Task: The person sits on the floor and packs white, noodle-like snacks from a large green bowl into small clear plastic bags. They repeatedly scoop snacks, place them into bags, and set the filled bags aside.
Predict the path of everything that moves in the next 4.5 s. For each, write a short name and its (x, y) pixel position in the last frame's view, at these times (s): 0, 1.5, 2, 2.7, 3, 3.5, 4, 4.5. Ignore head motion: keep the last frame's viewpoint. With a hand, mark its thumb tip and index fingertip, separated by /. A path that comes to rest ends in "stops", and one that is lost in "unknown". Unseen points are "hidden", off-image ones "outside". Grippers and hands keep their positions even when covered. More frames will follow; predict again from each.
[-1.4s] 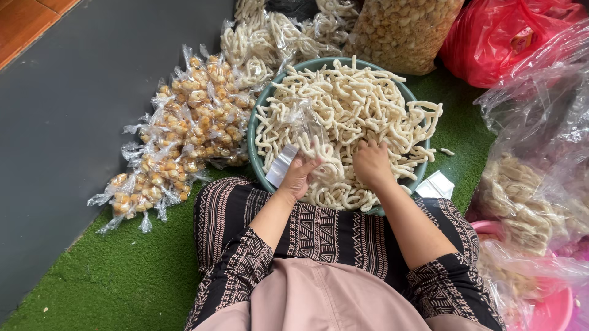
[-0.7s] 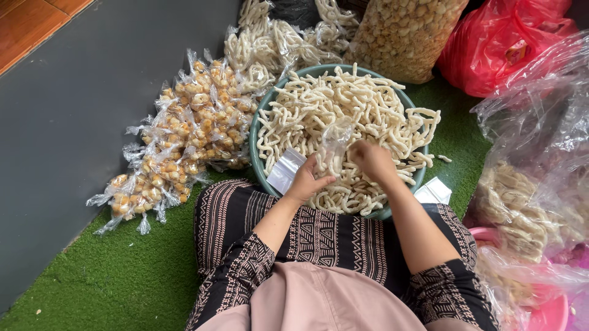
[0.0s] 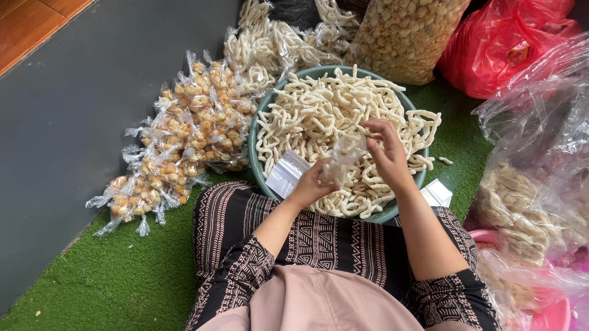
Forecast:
small clear bag of white snacks: (341, 161) (270, 118) (332, 134) (329, 184) (330, 186) (330, 190) (326, 190) (324, 187)
left hand: (341, 188)/(339, 160) (294, 146)/(303, 130) (305, 165)/(309, 145) (325, 178)/(328, 172) (327, 176)/(324, 168) (320, 170)/(320, 160) (325, 170)/(314, 156) (317, 175)/(315, 172)
right hand: (367, 139)/(362, 126) (312, 182)/(312, 182) (317, 185)/(312, 180) (323, 168)/(327, 166) (324, 166)/(321, 168) (323, 174)/(321, 168) (325, 169)/(324, 164) (325, 168)/(326, 154)

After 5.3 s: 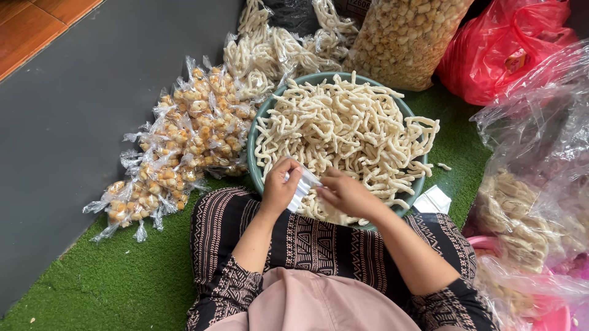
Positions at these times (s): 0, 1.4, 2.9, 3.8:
small clear plastic snack bag: (304, 187) (306, 182) (316, 170) (342, 183)
stack of empty clear plastic bags: (297, 188) (299, 187) (284, 181) (284, 181)
left hand: (299, 169)/(297, 173) (298, 169)/(300, 165) (312, 163)/(314, 167) (337, 153)/(340, 162)
right hand: (314, 191)/(317, 193) (311, 188)/(311, 161) (365, 140)/(387, 116) (341, 147)/(350, 157)

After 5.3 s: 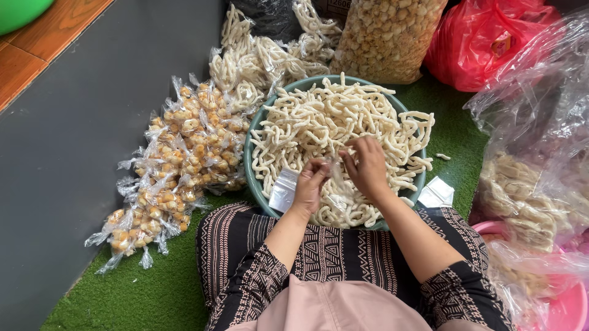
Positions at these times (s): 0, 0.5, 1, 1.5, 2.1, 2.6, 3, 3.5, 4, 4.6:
small clear plastic snack bag: (338, 184) (336, 189) (329, 178) (321, 176) (315, 172) (316, 168) stops
curved white snack stick: hidden hidden hidden hidden hidden (375, 140) (340, 161) (323, 160) hidden hidden
left hand: (327, 166)/(323, 166) (326, 167)/(323, 173) (328, 167)/(320, 167) (316, 164)/(305, 155) (307, 166)/(311, 159) (308, 165)/(313, 152) (306, 162)/(312, 151) (311, 160)/(314, 149) (315, 161)/(320, 151) (307, 161)/(314, 149)
right hand: (338, 152)/(348, 150) (334, 171)/(340, 172) (341, 163)/(339, 153) (323, 173)/(322, 161) (374, 146)/(385, 126) (374, 136)/(366, 137) (349, 163)/(341, 167) (332, 163)/(332, 160) (322, 173)/(323, 162) (359, 156)/(355, 145)

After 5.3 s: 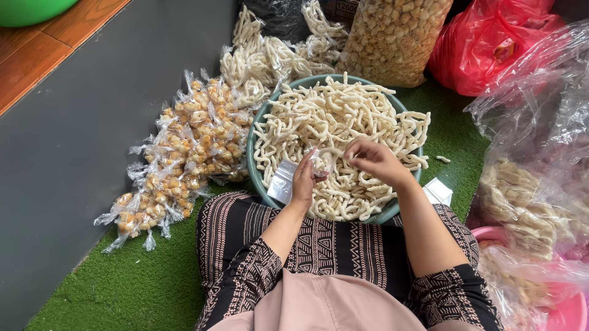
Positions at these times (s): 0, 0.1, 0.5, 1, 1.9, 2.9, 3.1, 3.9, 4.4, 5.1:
small clear plastic snack bag: (321, 165) (321, 166) (323, 165) (324, 165) (327, 163) (323, 164) (323, 168) (321, 170) (330, 175) (330, 171)
white snack stick: hidden hidden hidden hidden (351, 149) (330, 153) hidden hidden hidden hidden
left hand: (308, 159)/(316, 147) (306, 158)/(314, 147) (317, 159)/(325, 150) (313, 158)/(323, 150) (316, 162)/(318, 148) (332, 168)/(324, 149) (321, 166)/(319, 151) (316, 159)/(322, 152) (317, 158)/(325, 154) (320, 159)/(328, 154)
right hand: (350, 164)/(346, 160) (340, 171)/(336, 168) (327, 174)/(324, 166) (329, 176)/(325, 166) (349, 159)/(343, 141) (334, 167)/(331, 152) (334, 168)/(329, 153) (323, 179)/(324, 166) (331, 172)/(326, 162) (379, 124)/(381, 122)

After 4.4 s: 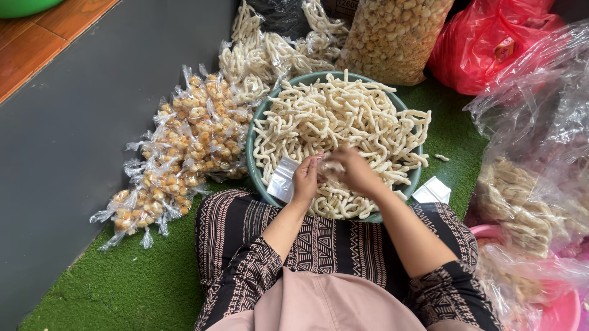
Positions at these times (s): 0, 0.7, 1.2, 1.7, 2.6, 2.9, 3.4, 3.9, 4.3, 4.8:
small clear plastic snack bag: (329, 173) (329, 169) (328, 170) (327, 169) (326, 173) (338, 161) (347, 156) (347, 159) (343, 162) (358, 151)
white snack stick: hidden (383, 121) (371, 132) (328, 158) hidden hidden hidden hidden hidden hidden
left hand: (316, 156)/(324, 152) (319, 157)/(327, 151) (316, 158)/(324, 152) (314, 159)/(322, 149) (318, 166)/(325, 155) (320, 168)/(317, 150) (344, 178)/(339, 164) (333, 173)/(335, 162) (328, 172)/(331, 163) (337, 184)/(337, 158)
right hand: (330, 170)/(325, 159) (379, 122)/(380, 120) (369, 132)/(368, 128) (333, 157)/(343, 157) (322, 184)/(325, 162) (348, 152)/(346, 151) (354, 151)/(348, 156) (364, 149)/(362, 141) (360, 153)/(357, 143) (380, 129)/(384, 125)

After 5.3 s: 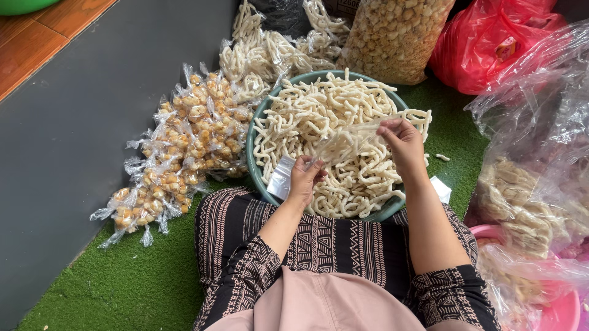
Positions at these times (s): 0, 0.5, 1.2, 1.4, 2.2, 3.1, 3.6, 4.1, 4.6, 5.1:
small clear plastic snack bag: (347, 144) (333, 143) (342, 136) (335, 140) (362, 135) (345, 168) (307, 141) (312, 143) (312, 140) (324, 147)
left hand: (322, 158)/(316, 156) (306, 155)/(312, 151) (310, 155)/(310, 141) (303, 152)/(310, 143) (311, 154)/(311, 147) (337, 192)/(346, 175) (325, 173)/(318, 152) (332, 174)/(324, 152) (328, 168)/(325, 153) (329, 172)/(330, 159)
right hand: (379, 127)/(382, 125) (361, 135)/(370, 135) (371, 127)/(372, 124) (364, 132)/(361, 129) (381, 137)/(377, 122) (357, 141)/(348, 129) (381, 161)/(378, 152) (384, 170)/(377, 162) (362, 138)/(367, 136) (387, 116)/(391, 116)

